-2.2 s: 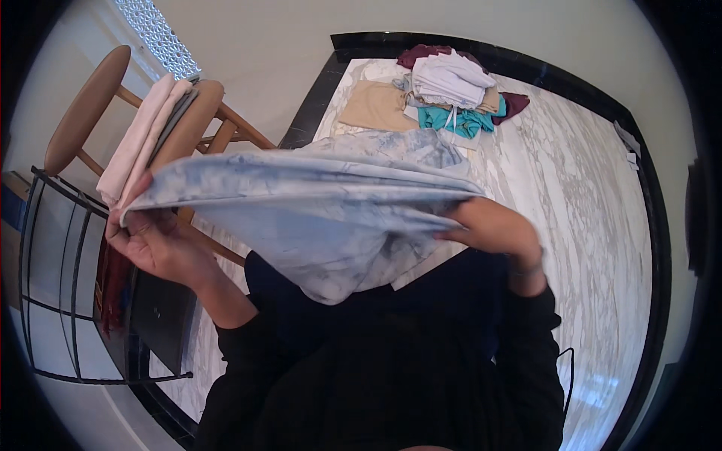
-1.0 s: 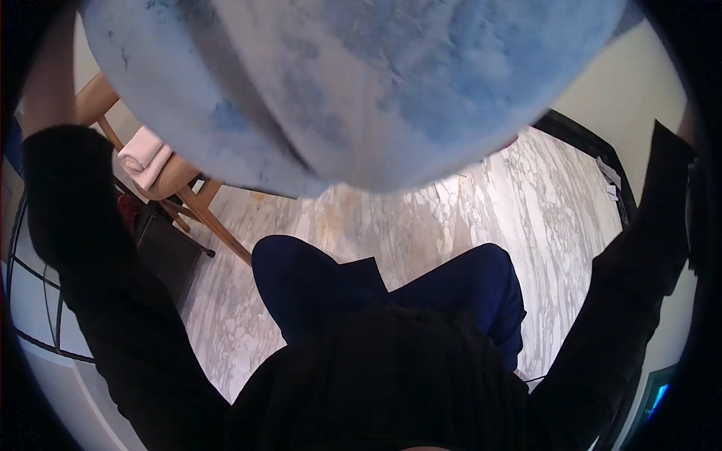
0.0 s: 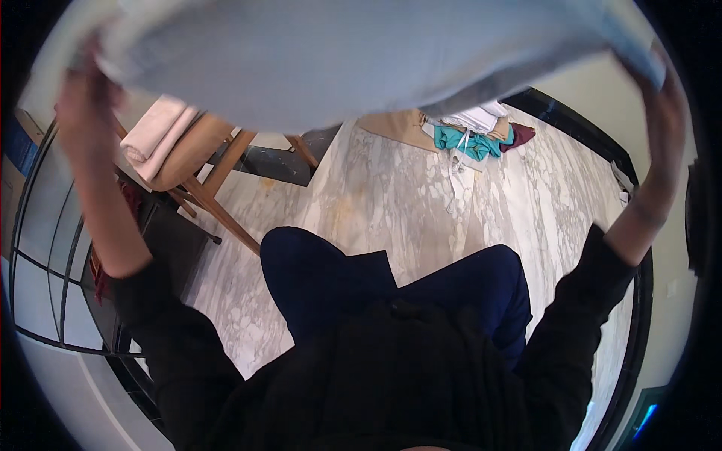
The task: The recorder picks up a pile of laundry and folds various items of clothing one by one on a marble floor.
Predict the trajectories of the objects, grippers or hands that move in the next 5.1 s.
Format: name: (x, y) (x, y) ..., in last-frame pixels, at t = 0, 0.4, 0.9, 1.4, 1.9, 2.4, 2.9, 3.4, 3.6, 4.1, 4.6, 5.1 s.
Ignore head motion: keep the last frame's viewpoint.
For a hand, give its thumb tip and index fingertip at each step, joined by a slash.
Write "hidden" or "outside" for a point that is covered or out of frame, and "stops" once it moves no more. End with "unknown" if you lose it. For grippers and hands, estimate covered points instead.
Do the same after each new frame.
blue and white tie-dye garment: (361, 56) (389, 173) (396, 171) (399, 176) (412, 193) (411, 208) (378, 187) (387, 187) (388, 187) (389, 190) (387, 187) (402, 197)
left hand: (135, 81)/(139, 66) (317, 242)/(321, 231) (306, 227)/(311, 223) (306, 216)/(311, 216) (268, 235)/(274, 221) (312, 175)/(316, 173) (331, 140)/(319, 131) (370, 192)/(360, 176) (394, 212)/(388, 193) (348, 218)/(330, 210) (390, 242)/(395, 221) (340, 233)/(346, 231)
right hand: (632, 94)/(627, 63) (490, 232)/(495, 230) (520, 217)/(519, 196) (529, 220)/(525, 215) (579, 252)/(578, 250) (525, 198)/(527, 195) (416, 140)/(427, 119) (423, 188)/(430, 173) (413, 208)/(420, 189) (429, 216)/(442, 202) (446, 225)/(452, 222) (481, 245)/(488, 245)

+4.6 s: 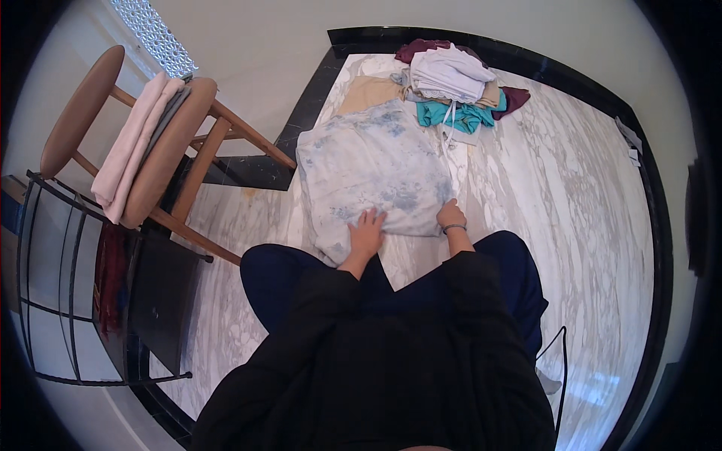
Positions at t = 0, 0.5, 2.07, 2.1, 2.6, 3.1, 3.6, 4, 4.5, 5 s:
blue and white tie-dye garment: (372, 177) (387, 187) (390, 196) (390, 196) (394, 198) (374, 199) (368, 202) (371, 200) (367, 205) (367, 208)
left hand: (383, 237)/(385, 214) (327, 235)/(334, 231) (334, 206)/(315, 194) (333, 206)/(314, 194) (334, 211)/(323, 194) (340, 213)/(336, 194) (349, 206)/(330, 193) (355, 218)/(340, 212) (345, 203)/(350, 210) (344, 204)/(348, 209)
right hand: (443, 209)/(450, 205) (483, 228)/(491, 227) (451, 196)/(461, 177) (453, 196)/(463, 178) (457, 203)/(459, 203) (369, 190)/(378, 174) (373, 212)/(380, 189) (391, 217)/(409, 195) (390, 210)/(388, 215) (390, 205)/(387, 209)

